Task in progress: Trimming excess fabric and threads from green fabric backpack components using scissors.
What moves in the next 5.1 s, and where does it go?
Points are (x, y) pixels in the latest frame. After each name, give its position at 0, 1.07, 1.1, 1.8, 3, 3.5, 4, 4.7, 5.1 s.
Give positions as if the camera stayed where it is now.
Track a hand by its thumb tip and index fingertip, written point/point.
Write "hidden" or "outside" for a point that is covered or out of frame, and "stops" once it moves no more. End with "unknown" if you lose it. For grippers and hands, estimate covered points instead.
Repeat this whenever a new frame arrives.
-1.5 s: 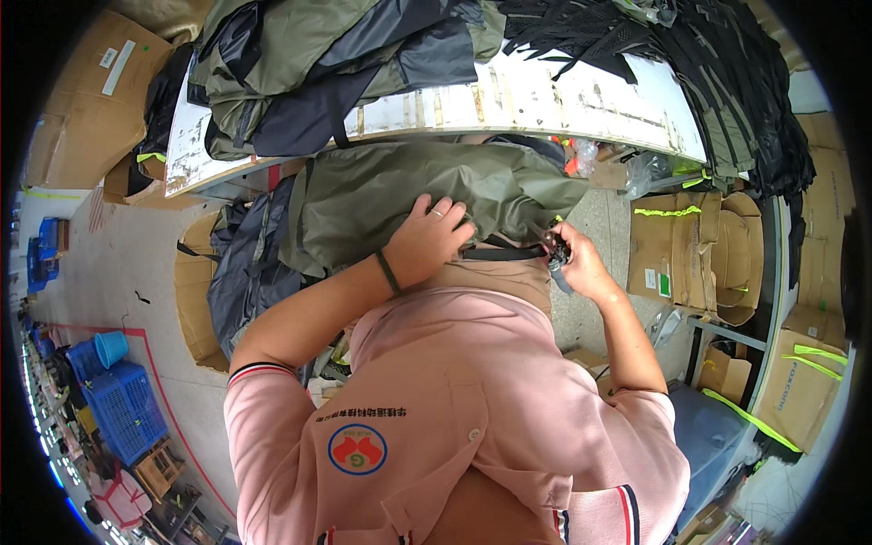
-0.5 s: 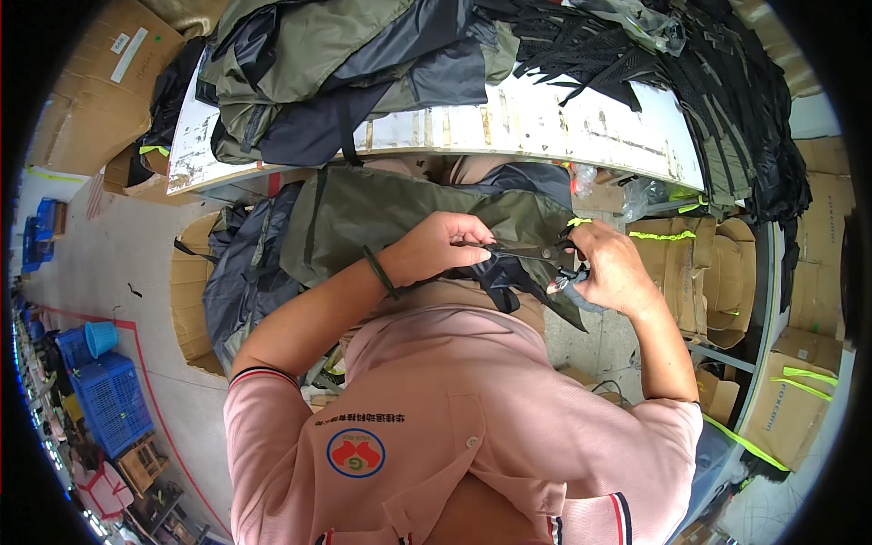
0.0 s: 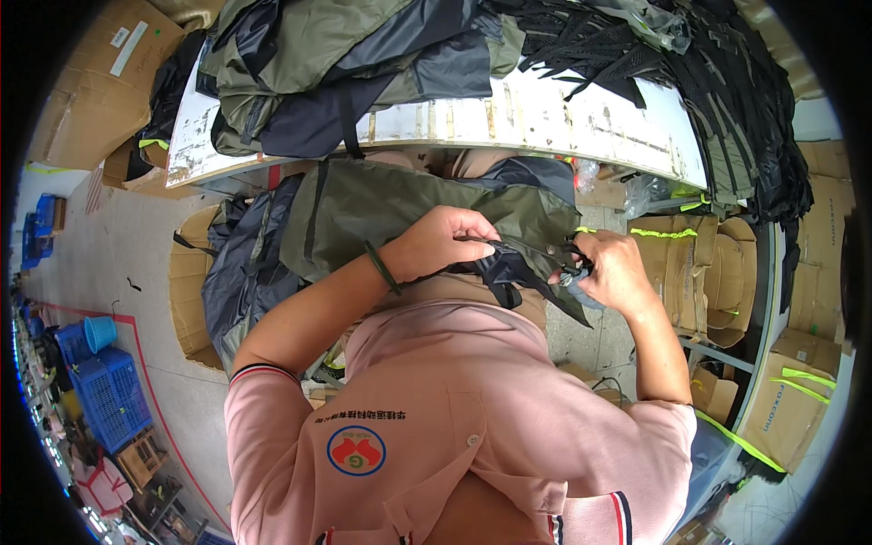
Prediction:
large scissors with wrapped handles: (565, 260) (577, 202) (574, 201) outside (581, 314) (540, 225) (547, 229) (433, 226) (420, 235)
green and black backpack panel: (402, 215) (412, 227) (400, 229) (246, 252) stops
green and black backpack panel: (334, 34) (334, 34) (334, 34) (290, 4) (441, 247) (448, 264) (437, 259) (400, 282) (396, 284)
left hand: (488, 252)/(496, 246) (313, 255)/(310, 245) (297, 256)/(294, 248) (199, 191)/(193, 186) (403, 328)/(413, 323) (354, 244)/(352, 224) (343, 250)/(339, 230) (360, 253)/(351, 240) (366, 257)/(358, 242)
right hand: (560, 280)/(588, 259) (560, 218)/(566, 212) (557, 220)/(562, 214) outside (585, 339)/(586, 319) (528, 240)/(532, 222) (548, 241)/(545, 226) (436, 261)/(450, 217) (427, 267)/(442, 224)

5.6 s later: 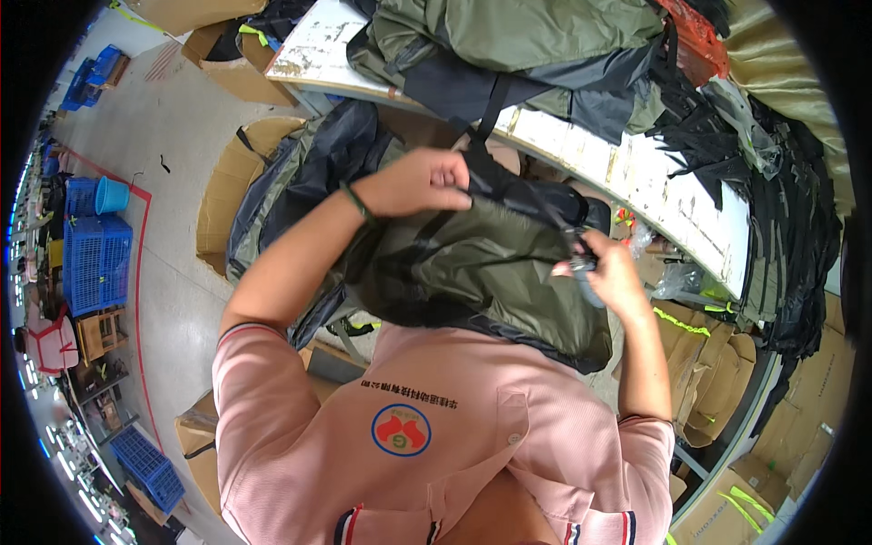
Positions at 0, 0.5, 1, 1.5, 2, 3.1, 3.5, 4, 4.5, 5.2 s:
large scissors with wrapped handles: (574, 243) (604, 347) (605, 344) (613, 350) (610, 351) (632, 212) (674, 35) (665, 58) (726, 199) (607, 250)
green and black backpack panel: (477, 266) (491, 239) (534, 242) (535, 246) (536, 246) (319, 219) (309, 180) stops
green and black backpack panel: (538, 30) (538, 30) (538, 30) (538, 30) (538, 30) (538, 30) (540, 7) outside (605, 57) (540, 241)
left hand: (467, 208)/(461, 196) (475, 152)/(469, 141) (545, 334)/(562, 315) (553, 331)/(560, 328) (556, 328)/(565, 323) (284, 279)/(281, 268) (444, 46)/(446, 70) outside (371, 108)/(362, 107) (462, 206)/(471, 188)
right hand: (556, 272)/(588, 258) (580, 364)/(595, 343) (584, 360)/(598, 347) (607, 362)/(628, 343) (603, 369)/(627, 349) (614, 222)/(633, 221) (650, 31)/(665, 50) (656, 69)/(666, 49) (719, 209)/(726, 193) (607, 263)/(614, 242)

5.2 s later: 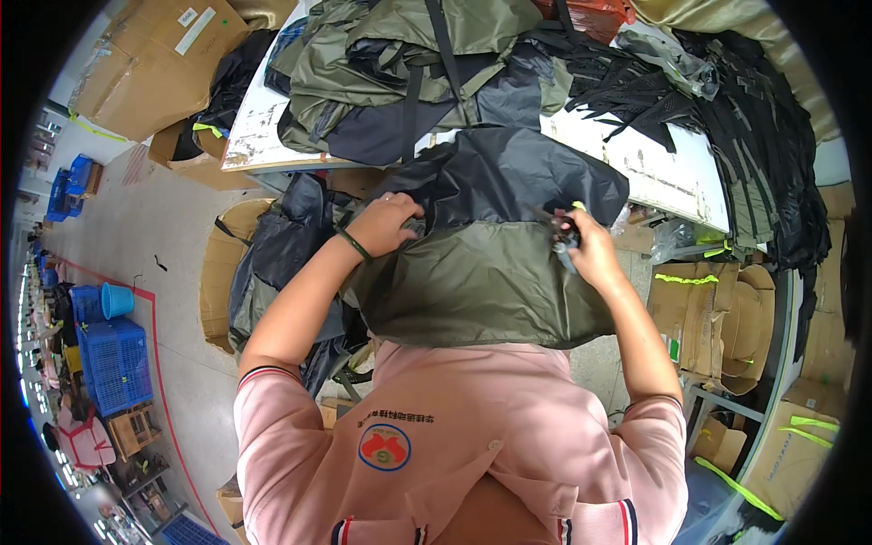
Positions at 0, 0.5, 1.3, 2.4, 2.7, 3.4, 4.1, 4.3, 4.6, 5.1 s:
large scissors with wrapped handles: (565, 233) (568, 223) (576, 233) (474, 228) (484, 229) (578, 319) (581, 318) (589, 325) (590, 326) (582, 318)
green and black backpack panel: (490, 245) (477, 245) (473, 253) (419, 278) (429, 278) (475, 245) (477, 247) (478, 247) (478, 246) (454, 242)
left hand: (414, 236)/(418, 218) (394, 240)/(385, 227) (378, 247)/(377, 217) (410, 249)/(403, 225) (410, 252)/(405, 230) (482, 313)/(492, 287) (518, 317)/(533, 314) (519, 317)/(533, 315) (520, 317)/(534, 315) (516, 281)/(525, 276)
right hand: (570, 246)/(569, 223) (570, 241)/(571, 215) (566, 259)/(586, 234) (478, 261)/(496, 216) (487, 256)/(504, 221) (563, 338)/(572, 322) (577, 342)/(595, 315) (595, 343)/(610, 321) (597, 344)/(610, 323) (571, 334)/(580, 321)

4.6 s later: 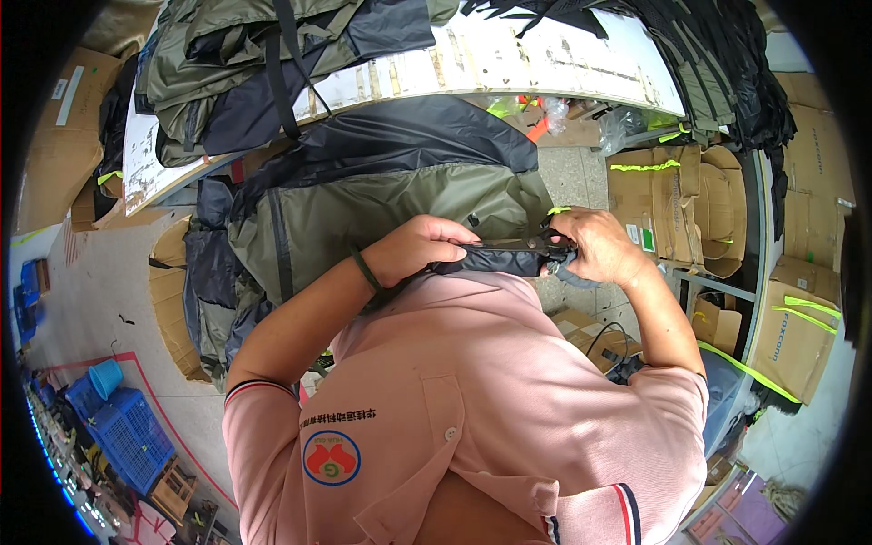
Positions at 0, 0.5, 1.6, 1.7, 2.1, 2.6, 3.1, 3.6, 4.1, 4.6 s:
large scissors with wrapped handles: (546, 247) (535, 241) (398, 23) outside outside (787, 122) (580, 217) (512, 193) (518, 194) (527, 185)
green and black backpack panel: (388, 198) (374, 195) (268, 282) (257, 287) (214, 284) stops
green and black backpack panel: (245, 41) (245, 41) (245, 41) (245, 41) (256, 10) (416, 44) (400, 229) (410, 226) (399, 228) (409, 230)
left hand: (462, 259)/(478, 251) (441, 225)/(452, 214) (251, 392)/(250, 395) (249, 394)/(248, 392) (202, 268)/(179, 261) (206, 120)/(203, 97) (308, 310)/(311, 290) (325, 207)/(318, 191) (277, 224)/(273, 210) (296, 236)/(284, 228)
right hand: (560, 265)/(569, 239) (527, 261)/(533, 245) (383, 48)/(394, 20) (363, 3)/outside outside (712, 99)/(750, 94) (567, 235)/(572, 224) (505, 213)/(501, 191) (519, 206)/(515, 189) (529, 204)/(521, 177)

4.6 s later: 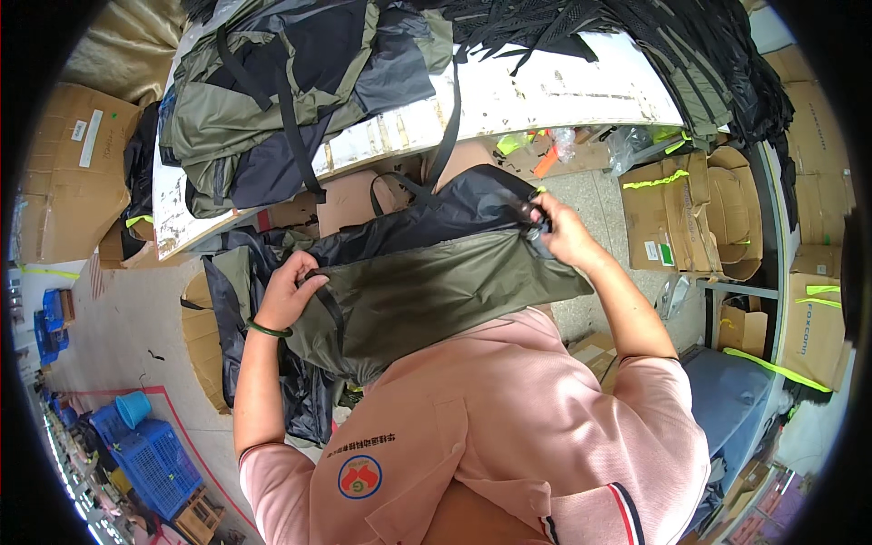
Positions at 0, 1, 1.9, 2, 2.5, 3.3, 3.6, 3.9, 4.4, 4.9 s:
large scissors with wrapped handles: (537, 219) (546, 223) (561, 243) (561, 243) (564, 242) (414, 234) (402, 242) (402, 250) (404, 258) (409, 264)
green and black backpack panel: (429, 272) (434, 281) (437, 294) (438, 294) (434, 296) (391, 300) (379, 306) (378, 310) (373, 312) (372, 315)
left hand: (325, 282)/(313, 275) (494, 250)/(488, 226) (507, 262)/(506, 257) (508, 264)/(507, 258) (506, 264)/(506, 256) (338, 282)/(327, 264) (343, 282)/(330, 263) (349, 285)/(336, 265) (341, 287)/(330, 278) (343, 287)/(329, 280)
right hand: (540, 237)/(530, 213) (534, 242)/(539, 223) (586, 259)/(584, 229) (580, 263)/(586, 233) (578, 265)/(593, 238) (424, 265)/(429, 220) (420, 272)/(422, 224) (421, 281)/(420, 230) (421, 288)/(418, 236) (424, 296)/(431, 253)

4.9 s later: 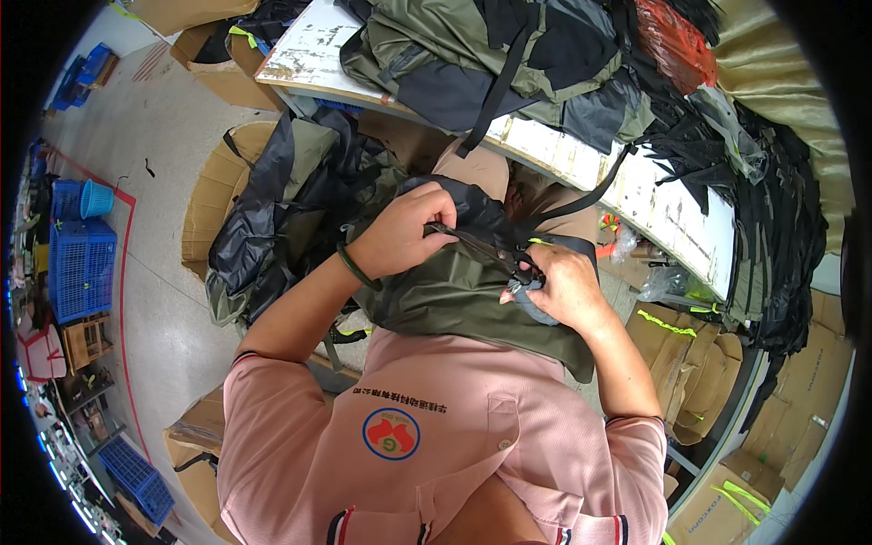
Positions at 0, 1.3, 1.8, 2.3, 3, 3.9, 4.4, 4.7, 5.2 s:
large scissors with wrapped handles: (515, 264) (510, 270) (512, 269) (521, 274) (578, 339) (607, 312) (603, 341) (597, 344) (595, 345)
green and black backpack panel: (461, 283) (458, 286) (457, 286) (458, 287) (500, 266) stops
left hand: (449, 241)/(447, 227) (445, 240)/(447, 228) (450, 241)/(450, 230) (453, 243)/(446, 228) (454, 185)/(466, 156) (538, 323)/(543, 315) stops
right hand: (509, 298)/(539, 269) (500, 304)/(536, 274) (499, 306)/(538, 280) (512, 301)/(545, 283) (579, 361)/(582, 341) (587, 325)/(601, 316) (599, 367)/(628, 347) (602, 365)/(622, 347) (606, 365)/(618, 346)

